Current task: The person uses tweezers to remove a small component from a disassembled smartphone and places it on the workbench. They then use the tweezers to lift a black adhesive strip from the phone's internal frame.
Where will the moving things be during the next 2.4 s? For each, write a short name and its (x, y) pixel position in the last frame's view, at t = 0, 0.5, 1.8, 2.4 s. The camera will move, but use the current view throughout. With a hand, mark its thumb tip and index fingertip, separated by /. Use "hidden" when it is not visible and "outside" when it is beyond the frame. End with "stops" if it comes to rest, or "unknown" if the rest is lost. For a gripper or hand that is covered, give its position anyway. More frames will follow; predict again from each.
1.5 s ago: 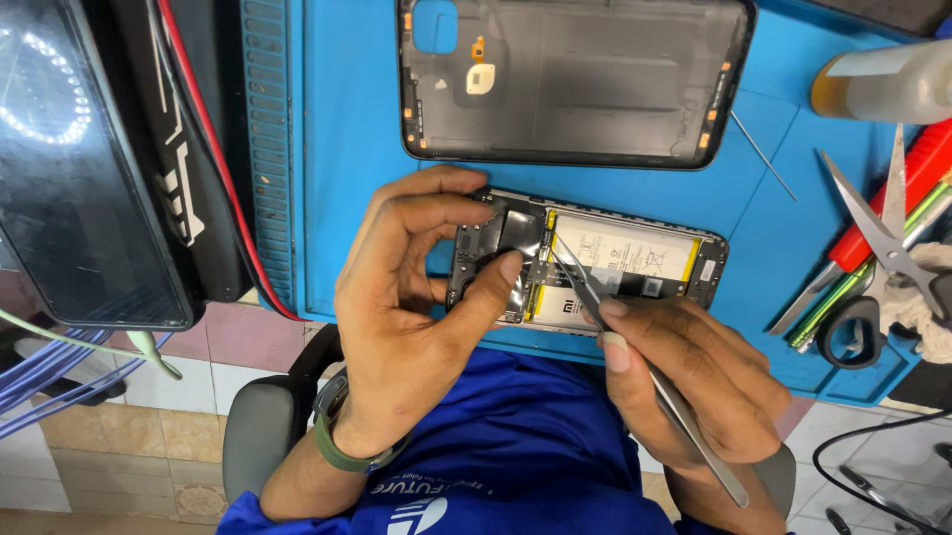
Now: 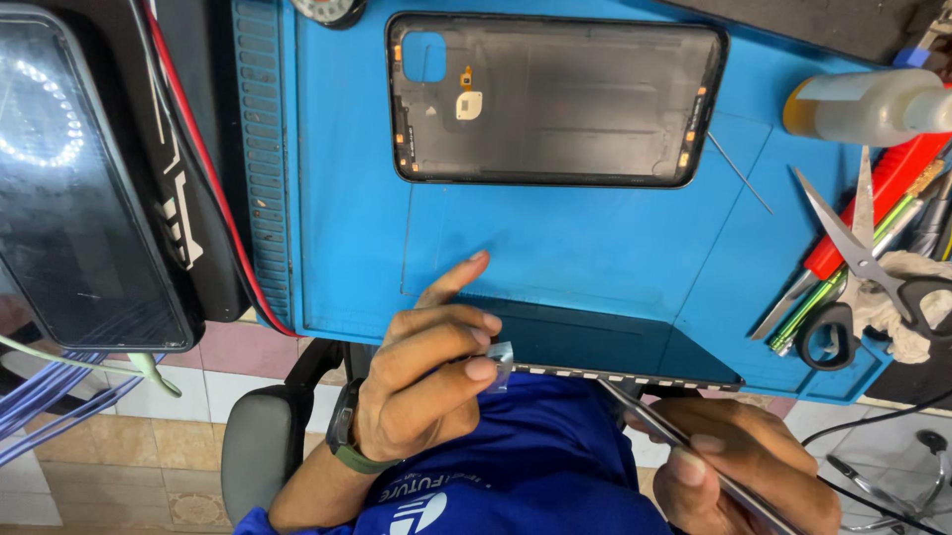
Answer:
metal tweezers: (702, 464) (697, 474) (724, 482) (785, 487)
small shiny black adhesive film: (500, 364) (498, 376) (505, 370) (498, 341)
left hand: (497, 350)/(493, 365) (500, 361)/(494, 372) (512, 352)/(507, 368) (497, 328)/(498, 350)
right hand: (673, 446)/(707, 421) (634, 428)/(632, 414) (666, 439)/(697, 415) (718, 418)/(735, 402)

